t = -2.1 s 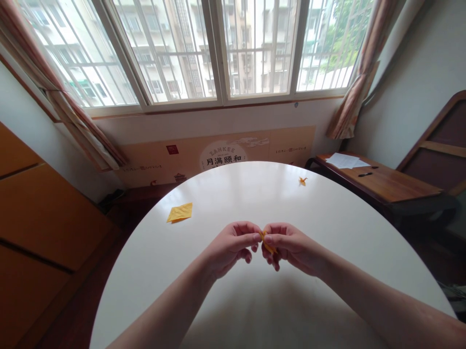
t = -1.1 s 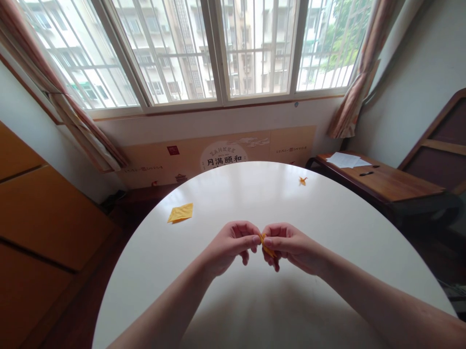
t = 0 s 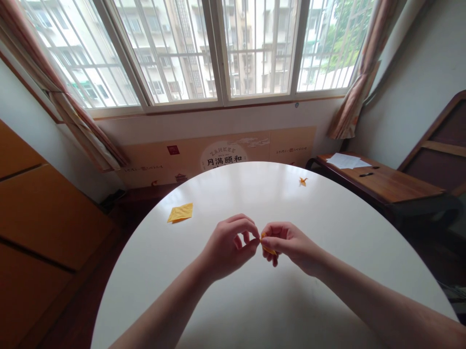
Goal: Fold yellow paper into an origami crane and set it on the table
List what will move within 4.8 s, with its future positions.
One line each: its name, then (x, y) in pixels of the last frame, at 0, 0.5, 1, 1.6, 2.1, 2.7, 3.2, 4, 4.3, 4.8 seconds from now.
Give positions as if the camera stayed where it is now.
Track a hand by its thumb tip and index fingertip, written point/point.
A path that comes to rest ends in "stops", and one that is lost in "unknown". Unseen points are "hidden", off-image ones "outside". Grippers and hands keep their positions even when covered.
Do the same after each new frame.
small yellow origami crane: (266, 243) (262, 236) (263, 236) (270, 232) (263, 227) (259, 236) (264, 240) (261, 238) (262, 238) (266, 227)
left hand: (253, 244)/(257, 245) (256, 238)/(261, 242) (255, 238)/(261, 241) (259, 242)/(265, 244) (259, 224)/(262, 234) (253, 229)/(255, 234) (258, 237)/(260, 240) (254, 233)/(258, 238) (256, 233)/(259, 239) (267, 235)/(263, 229)
right hand: (259, 241)/(264, 247) (261, 238)/(261, 242) (262, 236)/(261, 239) (266, 235)/(269, 240) (263, 228)/(262, 224) (266, 221)/(260, 229) (261, 235)/(261, 238) (264, 236)/(263, 237) (265, 235)/(263, 237) (271, 229)/(270, 232)

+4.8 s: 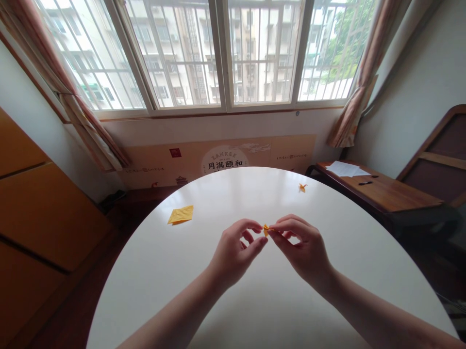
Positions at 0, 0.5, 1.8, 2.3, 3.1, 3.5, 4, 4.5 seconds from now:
small yellow origami crane: (266, 231) (258, 229) (260, 237) (261, 237) (261, 235) (255, 225) (258, 227) (259, 227)
left hand: (266, 238)/(263, 232) (262, 229)/(258, 236) (261, 234)/(253, 245) (261, 233)/(253, 245) (260, 231)/(253, 243) (253, 227)/(253, 234) (257, 231)/(257, 239) (244, 221)/(248, 234)
right hand: (271, 232)/(270, 235) (270, 231)/(264, 225) (263, 238)/(268, 252) (265, 238)/(269, 253) (264, 234)/(268, 250) (264, 227)/(264, 228) (261, 233)/(261, 235) (265, 226)/(264, 229)

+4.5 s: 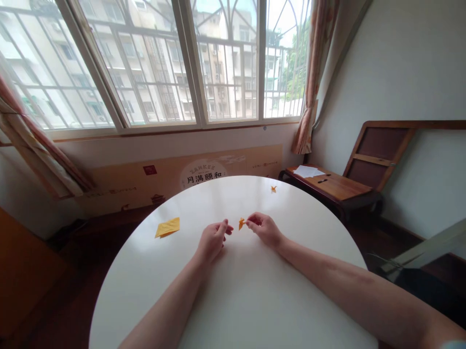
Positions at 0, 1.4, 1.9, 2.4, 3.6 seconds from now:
small yellow origami crane: (242, 223) (285, 187) stops
left hand: (229, 220)/(234, 231) (236, 223)/(238, 231) (236, 224)/(238, 232) (236, 223)/(237, 232) (238, 229)/(226, 218)
right hand: (246, 221)/(246, 225) (284, 185)/(284, 183) unknown

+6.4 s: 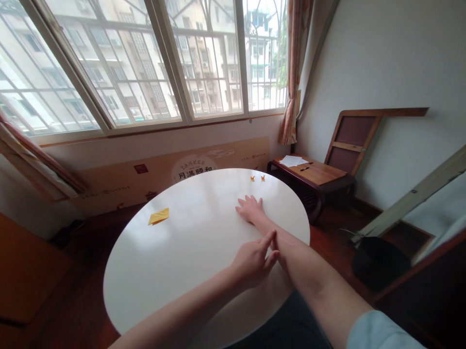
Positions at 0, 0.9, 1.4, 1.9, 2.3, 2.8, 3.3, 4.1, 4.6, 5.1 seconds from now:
left hand: (278, 253)/(275, 231) (303, 299)/(298, 261) (304, 314)/(302, 267) (276, 267)/(286, 247) (269, 257)/(280, 246) (269, 258)/(279, 245) (277, 256)/(279, 243) (277, 259)/(280, 240) (274, 259)/(278, 245) (268, 251)/(276, 244)
right hand: (237, 207)/(239, 200) (238, 208)/(240, 200) (238, 206)/(240, 200) (216, 219)/(213, 216) (212, 215)/(211, 212) stops

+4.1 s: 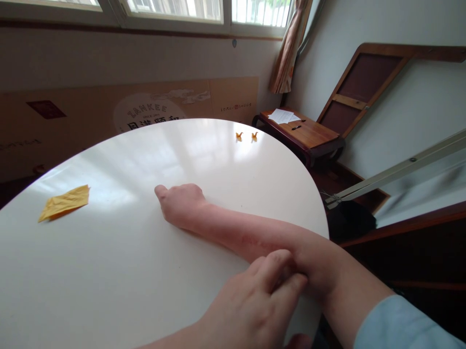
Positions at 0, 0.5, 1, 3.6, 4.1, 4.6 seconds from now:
yellow square paper sheet: (66, 203) (66, 203) (66, 203) (65, 212) (70, 211) (74, 210)
left hand: (309, 332)/(308, 280) (294, 317)/(299, 281) (281, 299)/(296, 281) (36, 196)/(29, 191) unknown
right hand: (171, 205)/(163, 198) (171, 206)/(163, 199) (172, 207)/(163, 200) (162, 210)/(163, 208) stops

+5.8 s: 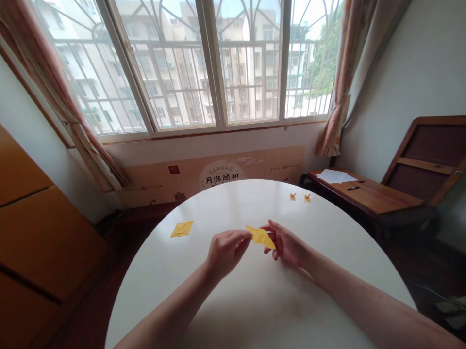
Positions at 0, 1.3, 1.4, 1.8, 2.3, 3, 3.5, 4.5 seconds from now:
yellow square paper sheet: (261, 237) (257, 242) (257, 242) (258, 241) (258, 243) (257, 238) (256, 238) (253, 260)
left hand: (249, 237)/(252, 238) (253, 239)/(253, 241) (253, 239)/(253, 241) (252, 238)/(253, 241) (244, 245)/(250, 242) (251, 234)/(250, 242) (250, 231)/(246, 242) (252, 244)/(249, 251)
right hand: (268, 220)/(258, 231) (261, 238)/(260, 240) (261, 237)/(260, 239) (262, 236)/(263, 237) (268, 241)/(264, 240) (262, 233)/(261, 241) (262, 233)/(267, 244) (257, 248)/(261, 254)

